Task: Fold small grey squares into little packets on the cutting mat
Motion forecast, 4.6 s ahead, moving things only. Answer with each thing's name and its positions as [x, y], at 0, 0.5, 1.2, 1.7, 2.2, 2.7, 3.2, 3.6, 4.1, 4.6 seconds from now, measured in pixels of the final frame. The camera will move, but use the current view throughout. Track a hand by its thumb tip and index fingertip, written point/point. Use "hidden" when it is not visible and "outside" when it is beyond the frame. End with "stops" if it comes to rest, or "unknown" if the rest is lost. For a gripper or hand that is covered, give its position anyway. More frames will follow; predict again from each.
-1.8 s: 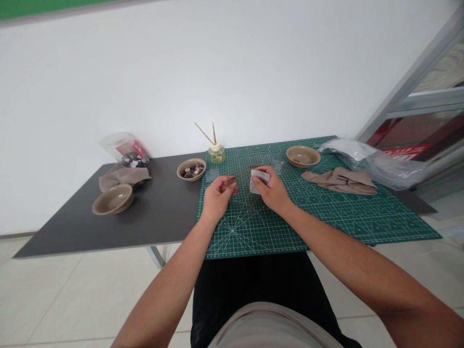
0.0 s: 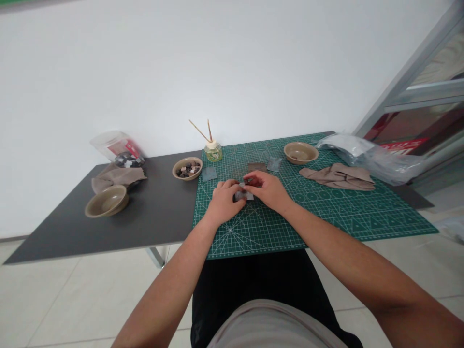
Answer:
left hand: [243, 199]/[245, 194] [249, 205]/[245, 187] [233, 186]/[233, 189] [246, 205]/[247, 195] [240, 202]/[241, 188] stops
right hand: [244, 188]/[243, 180] [247, 186]/[247, 180] [248, 182]/[248, 177] [247, 187]/[246, 182] [245, 199]/[247, 199] stops

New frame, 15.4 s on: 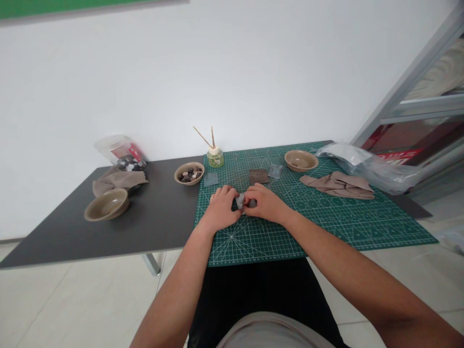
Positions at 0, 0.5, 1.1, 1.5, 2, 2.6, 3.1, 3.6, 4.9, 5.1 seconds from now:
light grey flexible square: [241, 202] [242, 203] [243, 203] [242, 203] [241, 203] [246, 205] [244, 201] [252, 190] [250, 192] [241, 195]
small translucent plastic square: hidden hidden hidden hidden hidden [234, 199] [225, 191] [223, 192] [230, 194] [231, 195]
left hand: [240, 210]/[239, 200] [240, 211]/[239, 201] [241, 211]/[239, 200] [241, 211]/[239, 200] [241, 210]/[239, 200] [238, 201]/[240, 199] [229, 192]/[230, 188] [228, 195]/[227, 189] [233, 197]/[233, 198] [234, 198]/[233, 196]
right hand: [244, 208]/[248, 208] [245, 207]/[249, 207] [246, 204]/[250, 206] [245, 202]/[248, 204] [244, 205]/[247, 207] [240, 200]/[242, 194] [237, 214]/[239, 193] [248, 186]/[249, 185] [248, 192]/[237, 187] [245, 197]/[230, 191]

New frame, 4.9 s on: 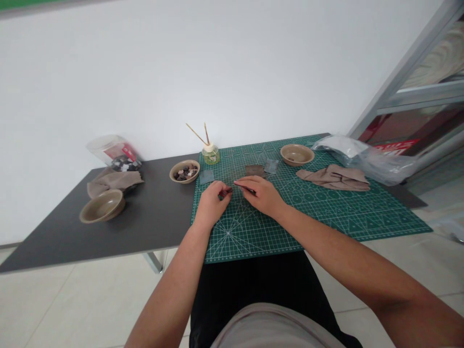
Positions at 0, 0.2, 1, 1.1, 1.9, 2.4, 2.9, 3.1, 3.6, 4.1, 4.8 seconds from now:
light grey flexible square: [246, 189] [237, 191] [237, 188] [237, 189] [245, 190] [243, 191] [244, 191] [241, 192] [234, 189] stops
left hand: [229, 194]/[229, 194] [230, 195]/[229, 193] [231, 195]/[231, 191] [232, 196]/[231, 191] [232, 196]/[240, 193] [233, 197]/[239, 195] [235, 196]/[236, 193] [237, 198]/[231, 198] [233, 194]/[232, 190] [230, 192]/[226, 194] [231, 191]/[227, 194]
right hand: [243, 189]/[232, 184] [241, 194]/[226, 188] [241, 192]/[230, 189] [240, 192]/[230, 190] [238, 194]/[237, 192] [238, 195]/[236, 193] [239, 192]/[236, 192] [240, 193]/[233, 193] [241, 192]/[230, 188] [239, 198]/[226, 189] [241, 196]/[226, 186]

